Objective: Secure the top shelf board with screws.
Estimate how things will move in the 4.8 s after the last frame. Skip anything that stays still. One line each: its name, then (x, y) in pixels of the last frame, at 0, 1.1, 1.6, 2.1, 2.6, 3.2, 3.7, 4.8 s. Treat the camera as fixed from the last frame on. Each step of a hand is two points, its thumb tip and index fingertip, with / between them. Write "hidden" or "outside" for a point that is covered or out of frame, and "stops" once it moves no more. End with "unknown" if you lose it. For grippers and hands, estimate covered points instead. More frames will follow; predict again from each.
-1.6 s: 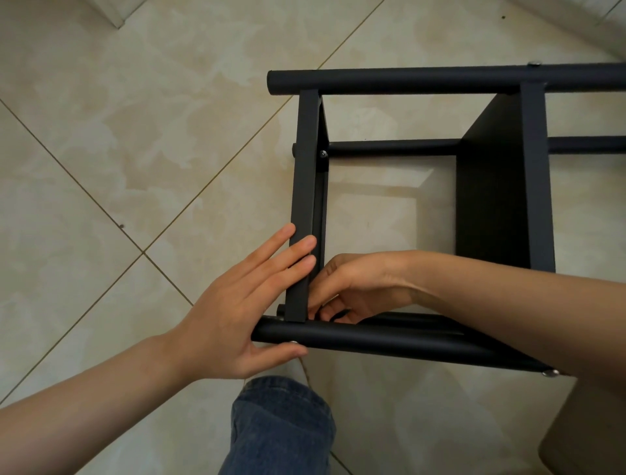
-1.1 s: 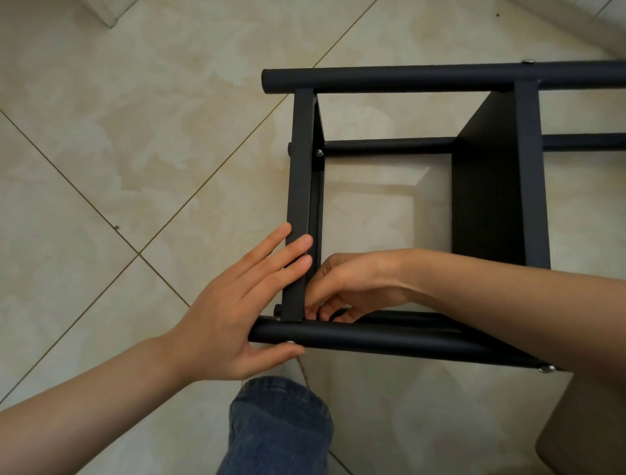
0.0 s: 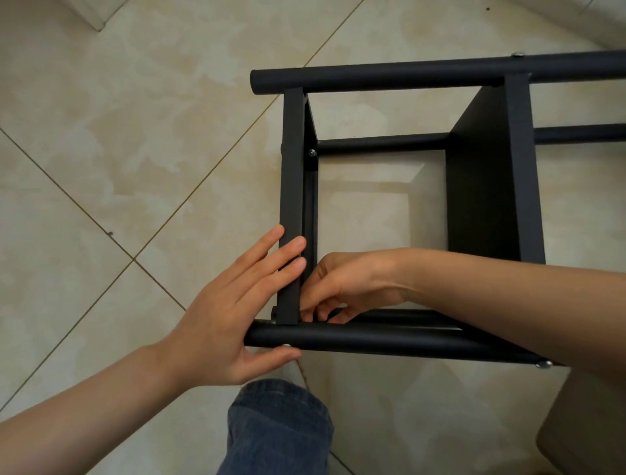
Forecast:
black three-tier shelf rack: (489, 196) (489, 195) (494, 202) (546, 192) hidden hidden hidden hidden
left hand: (310, 336)/(302, 254) (304, 346)/(269, 244) (286, 328)/(285, 275) (294, 282)/(287, 229) unknown
right hand: (294, 313)/(300, 323) (329, 314)/(312, 324) (337, 314)/(316, 317) (378, 305)/(338, 286) (440, 57)/(366, 49) unknown

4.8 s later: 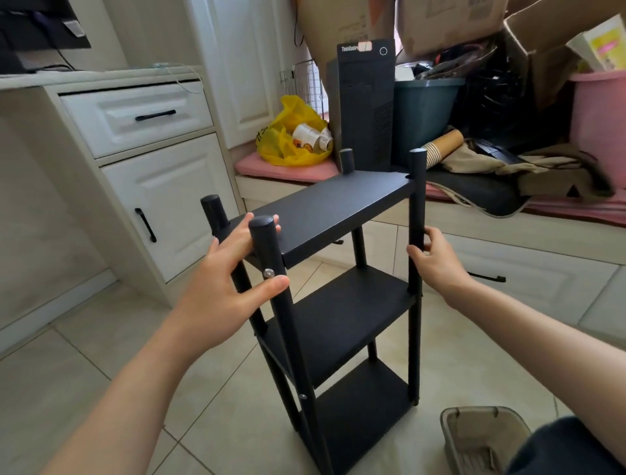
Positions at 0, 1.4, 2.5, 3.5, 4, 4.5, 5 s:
black three-tier shelf rack: (337, 318) (353, 312) (398, 305) (416, 309) (407, 316) (424, 326) (459, 336)
translucent gray plastic bin: (483, 446) (483, 446) (483, 446) (483, 446) outside outside outside
left hand: (288, 277)/(283, 216) (248, 227)/(228, 199) (395, 224)/(397, 227) (430, 229)/(444, 238) (422, 231)/(451, 249) (439, 237)/(479, 259) (491, 250)/(531, 270)
right hand: (409, 242)/(416, 228) (425, 303)/(424, 260) (421, 309)/(425, 275) (480, 431)/(485, 435) outside/(469, 474) (453, 469)/(458, 470) outside

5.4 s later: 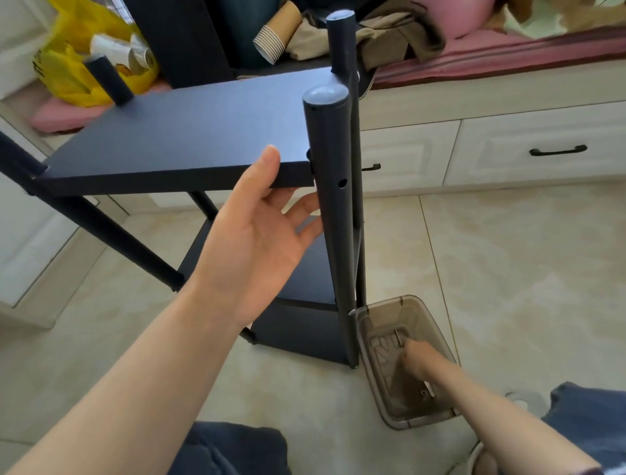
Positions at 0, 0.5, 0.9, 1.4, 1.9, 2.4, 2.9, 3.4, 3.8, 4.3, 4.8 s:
black three-tier shelf rack: (279, 262) (290, 251) (295, 250) (281, 265) (265, 276) (268, 269) (262, 271) (261, 270) (260, 272) (255, 270) (256, 268)
long silver screw: (398, 338) (407, 333) (406, 338) (404, 353) hidden (394, 174) hidden (403, 173) (385, 175) (376, 169) (362, 172)
left hand: (278, 153)/(315, 169) (285, 146)/(321, 159) (308, 149)/(336, 160) (308, 152)/(336, 161) (319, 147)/(343, 150) (332, 152)/(337, 156) (328, 166)/(341, 172) (330, 164)/(345, 175) (326, 165)/(351, 172) (324, 168)/(351, 177) (327, 168)/(351, 181)
right hand: (408, 354)/(405, 342) (409, 356)/(401, 337) (425, 355)/(418, 341) (395, 340)/(386, 333) (388, 338)/(380, 339) (409, 218)/(403, 209) (412, 221)/(414, 206) (413, 209)/(419, 196) (396, 206)/(403, 196) (391, 198)/(392, 189) (389, 198)/(391, 189)

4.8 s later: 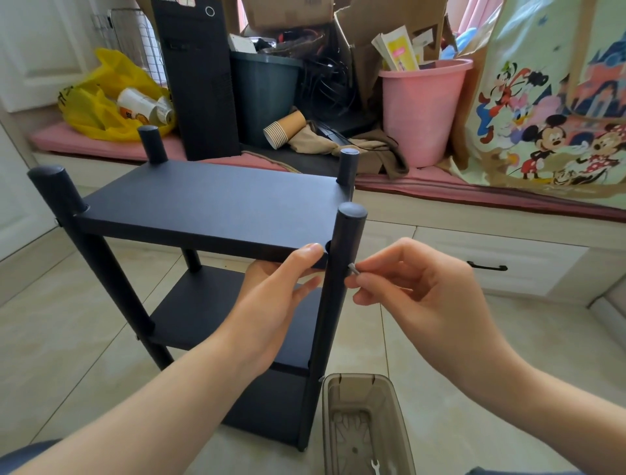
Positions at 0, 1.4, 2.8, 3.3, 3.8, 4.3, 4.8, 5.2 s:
black three-tier shelf rack: (243, 317) (243, 320) (262, 321) (270, 326) (279, 322) (292, 315) (295, 314) (281, 323)
translucent gray plastic bin: (366, 431) (366, 431) (366, 431) (366, 431) (366, 431) (366, 431) (391, 423) (391, 425)
long silver screw: (352, 268) (351, 267) hidden (345, 255) (347, 261) (346, 261) (344, 262) (342, 257)
left hand: (316, 249)/(331, 261) (316, 242)/(325, 251) (348, 255)/(328, 220) (348, 246)/(323, 222) (350, 251)/(326, 230) (349, 251)/(322, 235) (347, 251)/(319, 239) (349, 245)/(326, 226)
right hand: (358, 281)/(360, 275) (355, 266)/(355, 269) (367, 253)/(355, 216) (369, 403)/(374, 408) (364, 459)/(362, 450) (369, 471)/(364, 464) (388, 431)/(381, 427) (388, 424)/(383, 428)

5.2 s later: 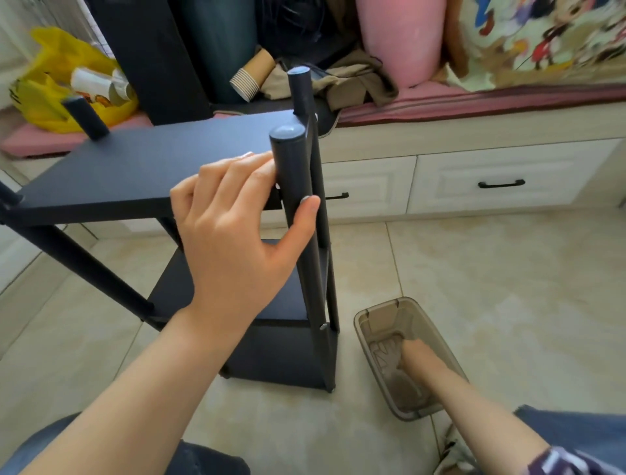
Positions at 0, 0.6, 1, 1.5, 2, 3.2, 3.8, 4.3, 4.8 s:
black three-tier shelf rack: (249, 284) (258, 276) (267, 273) (244, 284) (214, 301) (113, 300) (198, 311) (188, 314) (184, 313)
long silver screw: (305, 199) (311, 205) (308, 206) (311, 204) (313, 198) hidden hidden (121, 383) (116, 387)
left hand: (306, 183)/(282, 167) (308, 190)/(282, 176) (306, 189)/(280, 179) (311, 190)/(287, 172) (310, 193)/(290, 167) outside (101, 366)/(107, 346) (122, 384)/(114, 365) (119, 385)/(103, 391)
right hand: (410, 357)/(406, 361) (411, 365)/(406, 357) (412, 368)/(405, 367) (390, 346)/(390, 354) (339, 237)/(324, 252) (98, 211)/(102, 219) (176, 288)/(181, 295) (148, 302)/(156, 311) (90, 307)/(103, 313)

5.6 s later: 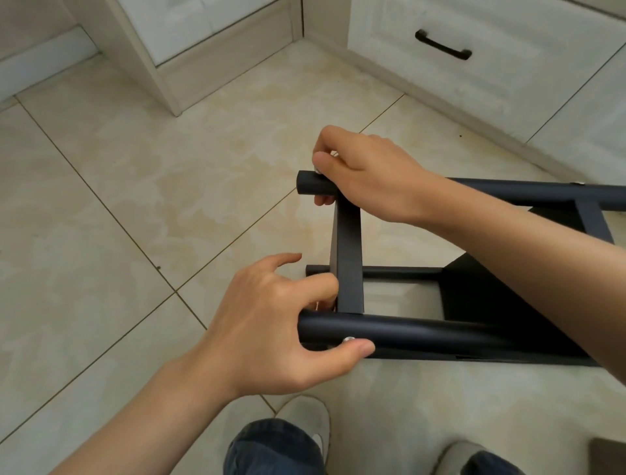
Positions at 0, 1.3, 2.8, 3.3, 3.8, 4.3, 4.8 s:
black three-tier shelf rack: (514, 289) (549, 287) (560, 290) (559, 289) stops
left hand: (367, 334)/(314, 320) (372, 356)/(373, 271) (377, 353)/(375, 282) (378, 354)/(374, 281) (376, 353)/(373, 280) (384, 348)/(371, 282) (384, 347)/(373, 282)
right hand: (316, 152)/(316, 170) (310, 158)/(311, 175) (346, 317)/(350, 323) (348, 317)/(347, 314) (347, 316)/(359, 321) (347, 317)/(351, 324) (346, 320)/(339, 331)

